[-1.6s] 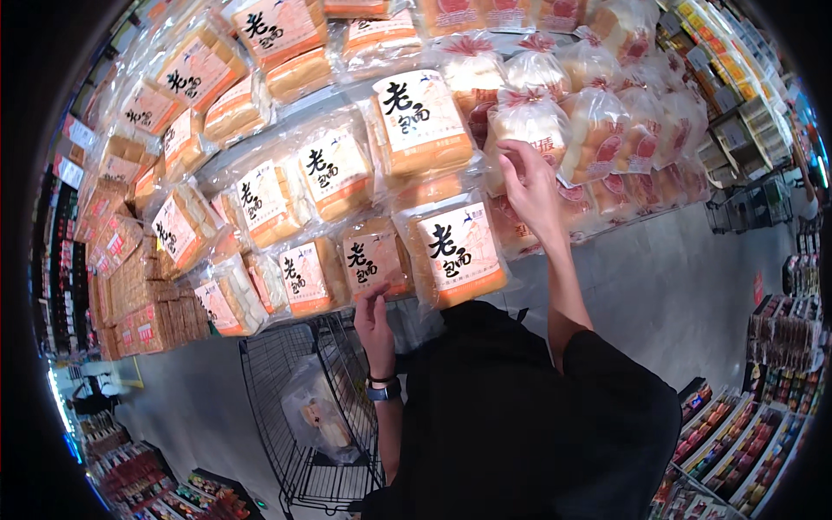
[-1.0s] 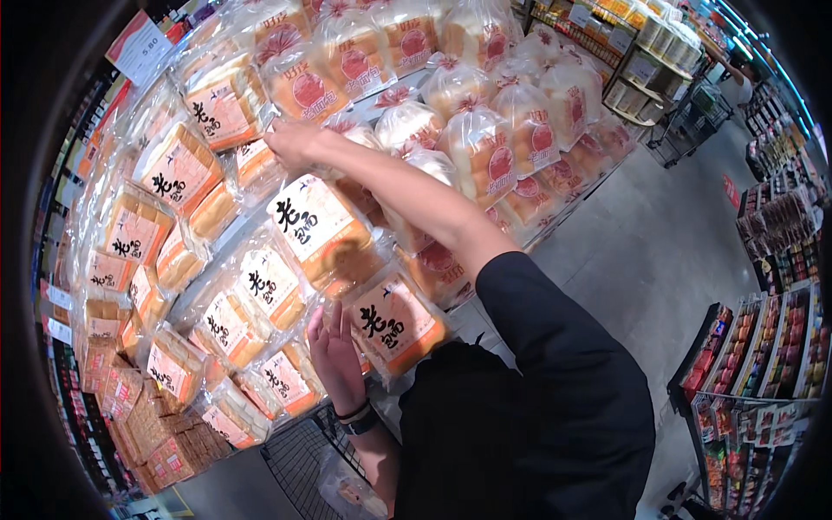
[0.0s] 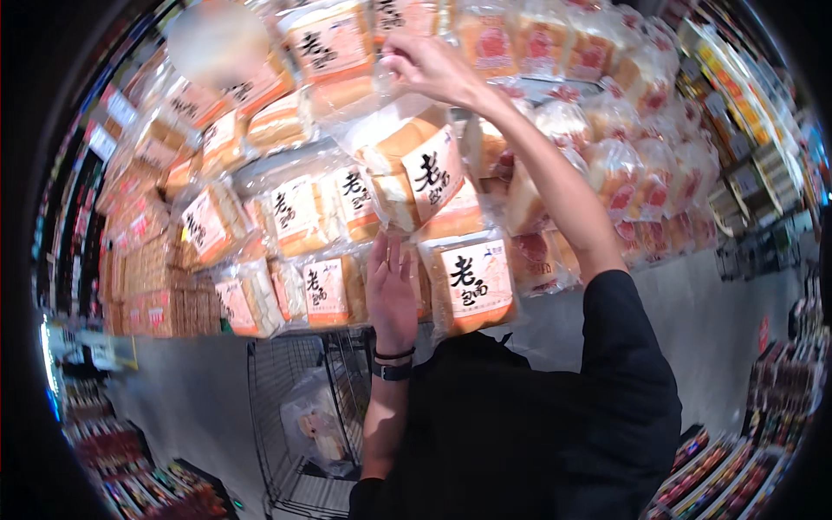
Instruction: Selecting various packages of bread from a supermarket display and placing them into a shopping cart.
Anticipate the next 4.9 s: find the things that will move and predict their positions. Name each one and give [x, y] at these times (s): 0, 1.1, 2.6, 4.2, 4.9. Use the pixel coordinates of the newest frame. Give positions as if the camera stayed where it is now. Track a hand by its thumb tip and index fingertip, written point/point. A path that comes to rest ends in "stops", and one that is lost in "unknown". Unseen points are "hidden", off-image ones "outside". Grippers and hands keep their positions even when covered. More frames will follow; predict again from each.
bread pack with orange and white label: [413, 166] [258, 419] [312, 419] hidden hidden
left hand: [377, 268]/[377, 237] [301, 429]/[298, 420] [310, 367]/[308, 361] [435, 337]/[427, 318] [438, 344]/[430, 327]
right hand: [384, 61]/[388, 61] [239, 429]/[227, 411] [301, 411]/[298, 411] [464, 203]/[468, 191] [465, 211]/[472, 210]

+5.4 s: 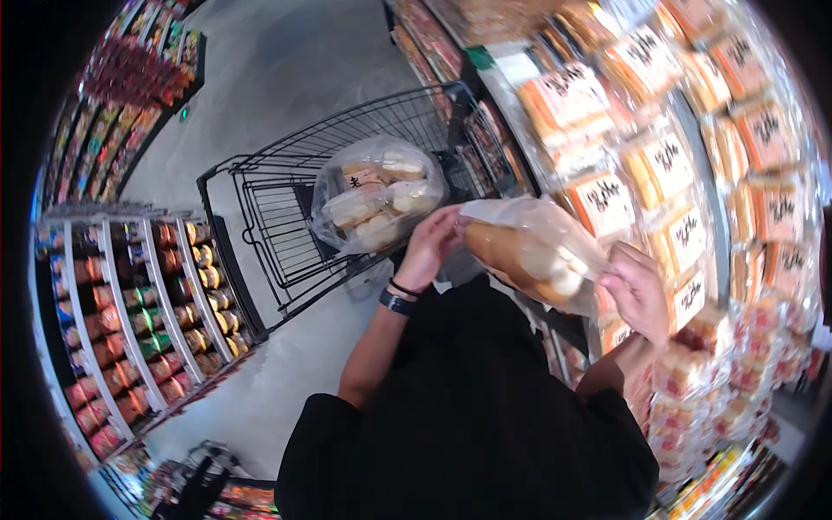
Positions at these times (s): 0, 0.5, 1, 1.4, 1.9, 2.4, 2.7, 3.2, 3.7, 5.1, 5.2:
bread pack with orange and white label: [530, 253] [336, 165] [355, 174] [352, 173] [352, 173] [352, 173] [352, 173] [352, 173] [352, 173] [546, 224] [568, 250]
large translucent plastic bag of bread: [377, 192] [376, 195] [401, 192] [387, 185] [385, 189] [377, 191] stops
left hand: [451, 219]/[462, 209] [337, 192]/[336, 190] [347, 208]/[344, 201] [324, 201]/[322, 198] [330, 214]/[327, 219] [325, 232]/[321, 232] [328, 227]/[322, 224] [325, 230]/[320, 224] [329, 231]/[323, 223] [483, 220]/[510, 216] [507, 232]/[532, 228]
right hand: [599, 277]/[614, 277] [348, 149]/[357, 145] [362, 175]/[364, 166] [429, 160]/[435, 134] [435, 149]/[431, 147] [430, 153]/[429, 148] [424, 158]/[422, 145] [365, 216]/[358, 209] [389, 211]/[385, 206] [616, 270]/[616, 265] [640, 280]/[640, 276]

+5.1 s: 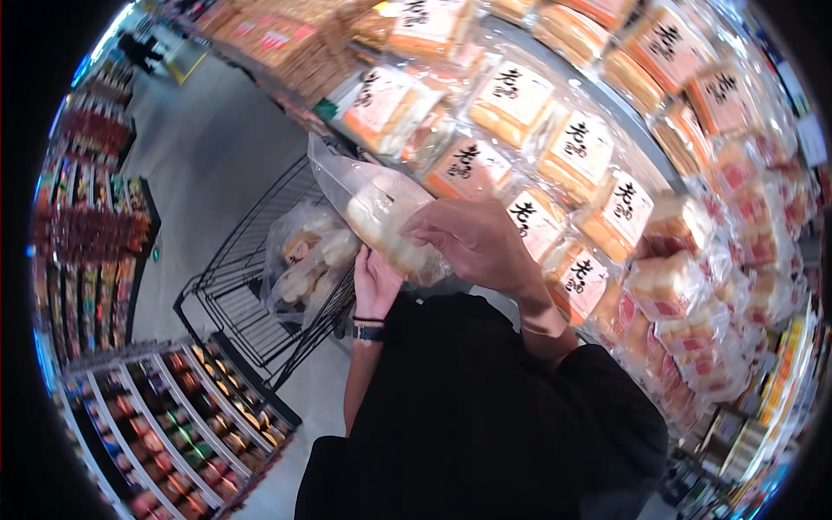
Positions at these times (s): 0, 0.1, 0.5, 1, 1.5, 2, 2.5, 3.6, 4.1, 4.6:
bread pack with orange and white label: [394, 224] [425, 235] [456, 223] [452, 166] [452, 150] stops
left hand: [363, 246]/[387, 231] [384, 246]/[410, 231] [389, 232]/[420, 225] [389, 177]/[406, 175] [413, 178]/[415, 169] [422, 183]/[418, 178] [415, 181]/[416, 181] [333, 298]/[344, 290] [278, 325]/[286, 317] [283, 360]/[287, 351]
right hand: [421, 232]/[415, 227] [454, 226]/[451, 222] [508, 185]/[504, 182] [522, 129]/[525, 114] [483, 142]/[497, 118] [499, 161]/[521, 137] [499, 160]/[522, 130] [407, 278]/[401, 274] [311, 289]/[304, 279] [312, 283]/[313, 277]

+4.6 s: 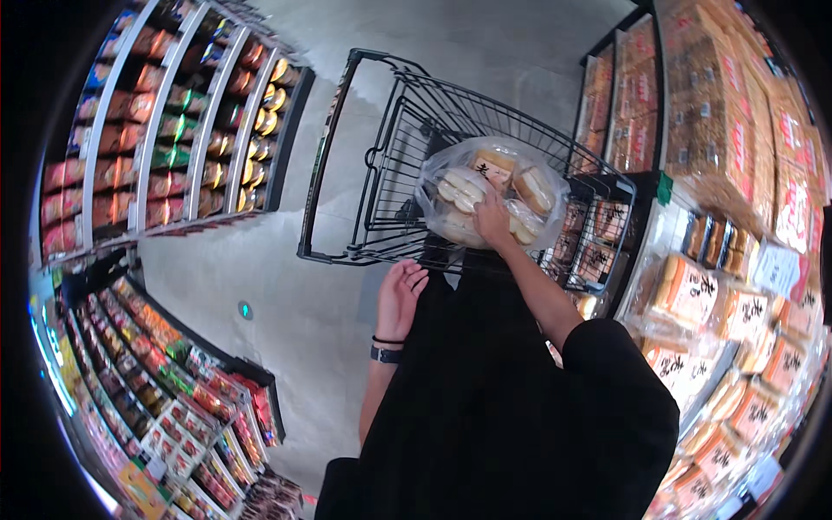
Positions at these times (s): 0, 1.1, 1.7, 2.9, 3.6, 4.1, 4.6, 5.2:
bread pack with orange and white label: [673, 368] [673, 368] [673, 368] [673, 368] [673, 368] [655, 360] [653, 358] [651, 355]
bread pack with orange and white label: [464, 190] [522, 238] [589, 343] [701, 378] stops
left hand: [400, 266]/[412, 261] [449, 204]/[480, 199] [539, 291]/[563, 293] [682, 381]/[697, 352] [668, 381]/[701, 363] [629, 361]/[660, 329] [636, 351]/[637, 336] [636, 339]/[635, 309]
right hand: [475, 213]/[479, 208] [628, 293]/[618, 301] [613, 433]/[649, 385] [704, 409]/[698, 409] [695, 392]/[712, 392] [694, 384]/[715, 383] [703, 375]/[718, 372] [640, 401]/[646, 401]

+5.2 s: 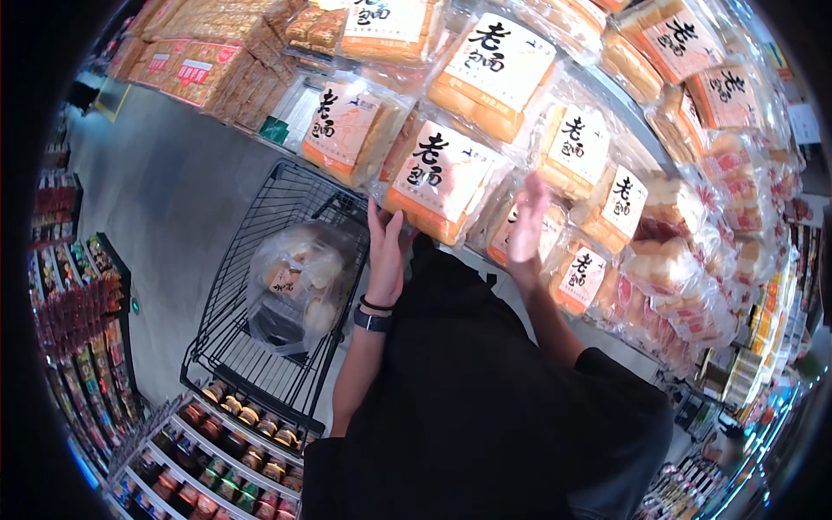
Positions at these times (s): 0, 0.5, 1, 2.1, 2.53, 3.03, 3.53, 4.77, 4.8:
bread pack with orange and white label: [387, 22] [387, 22] [387, 22] [387, 22] [387, 22] [387, 22] [396, 22] [398, 12] [401, 10]
left hand: [395, 217]/[377, 198] [401, 215]/[376, 195] [410, 223]/[388, 195] [304, 142]/[309, 134] [329, 146]/[321, 139] [339, 77]/[331, 72] [358, 73]/[337, 66] [362, 46]/[346, 25] [362, 48]/[347, 25]
right hand: [521, 191]/[536, 172] [490, 187]/[501, 177] [489, 186]/[492, 175] [495, 209]/[507, 184] [495, 203]/[497, 181] [496, 206]/[499, 183] [481, 214]/[491, 190] [569, 79]/[564, 63] [557, 56]/[553, 39]

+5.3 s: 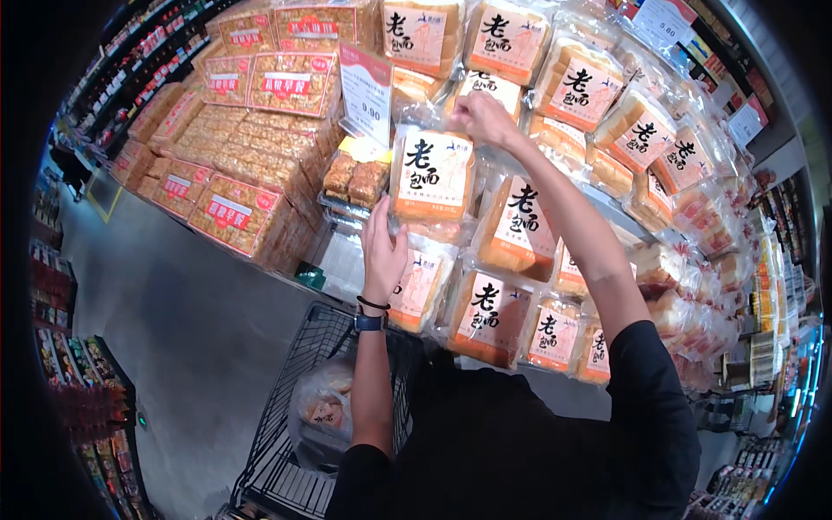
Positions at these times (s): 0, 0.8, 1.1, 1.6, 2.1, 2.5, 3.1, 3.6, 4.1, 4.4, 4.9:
bread pack with orange and white label: [433, 173] [513, 185] [548, 237] [504, 231] [443, 178] [442, 172] [434, 172] [459, 172] stops
left hand: [404, 228]/[388, 198] [422, 235]/[422, 189] [425, 273]/[423, 219] [388, 271]/[395, 223] [389, 214]/[405, 198] [401, 228]/[413, 215] [412, 244]/[416, 224] [422, 219]/[408, 189] [473, 193]/[482, 157] stops
right hand: [458, 119]/[459, 118] [598, 109]/[590, 112] [631, 167]/[601, 138] [559, 157]/[545, 139] [449, 83]/[443, 79] [458, 98]/[452, 91] [452, 102]/[453, 95] [522, 213]/[522, 194] [566, 293]/[588, 276] [520, 279]/[566, 244] [516, 277]/[557, 242]

